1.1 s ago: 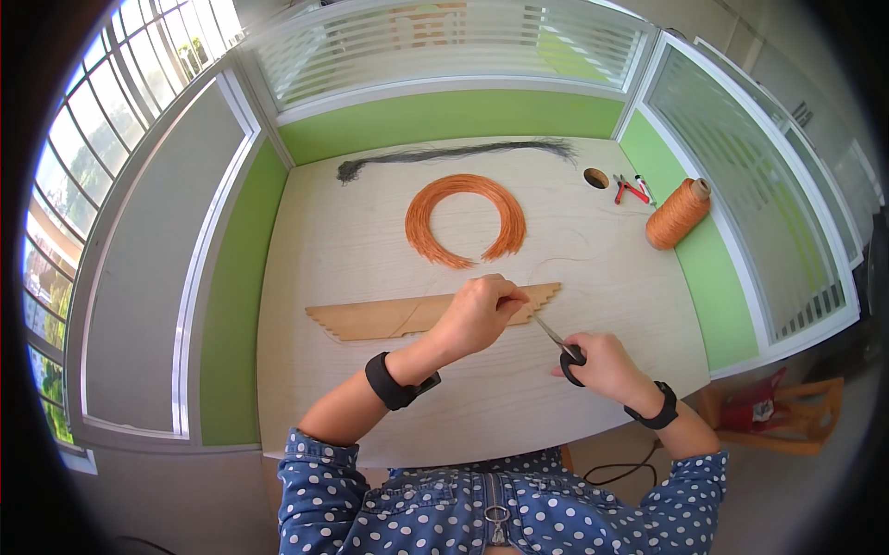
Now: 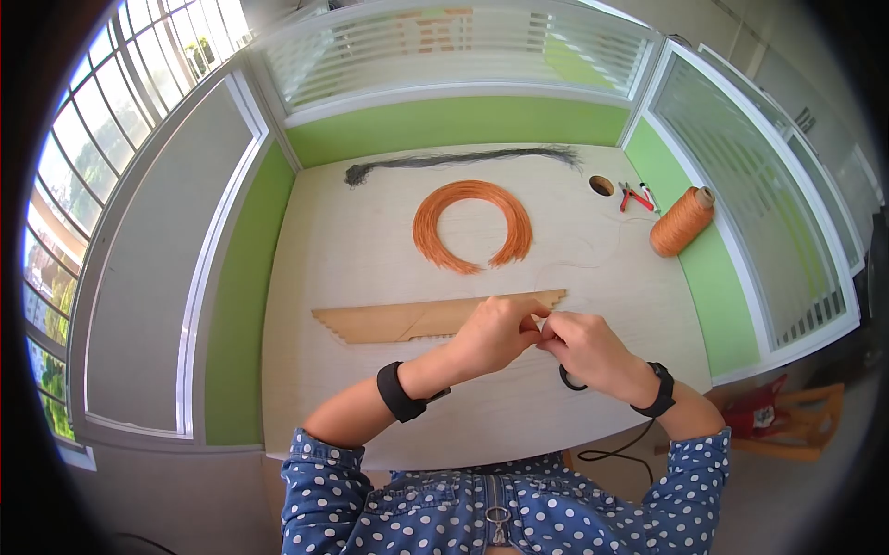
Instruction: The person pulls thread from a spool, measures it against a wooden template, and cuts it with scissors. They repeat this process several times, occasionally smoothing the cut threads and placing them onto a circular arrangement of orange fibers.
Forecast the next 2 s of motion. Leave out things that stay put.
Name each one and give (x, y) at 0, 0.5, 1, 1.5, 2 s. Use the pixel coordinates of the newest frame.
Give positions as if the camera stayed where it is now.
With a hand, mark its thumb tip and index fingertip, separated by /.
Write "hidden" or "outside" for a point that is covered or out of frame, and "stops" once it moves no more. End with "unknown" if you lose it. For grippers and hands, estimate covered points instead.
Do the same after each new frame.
cut length of orange thread: (542, 318) (496, 257) (465, 169) (468, 177) (466, 177)
left hand: (537, 335)/(544, 315) (384, 298)/(383, 301) (388, 195)/(387, 199) (399, 222)/(398, 227) (401, 229)/(402, 240)
right hand: (546, 346)/(550, 331) (603, 218)/(606, 222) (549, 167)/(549, 170) (549, 213)/(547, 216) (544, 220)/(542, 222)

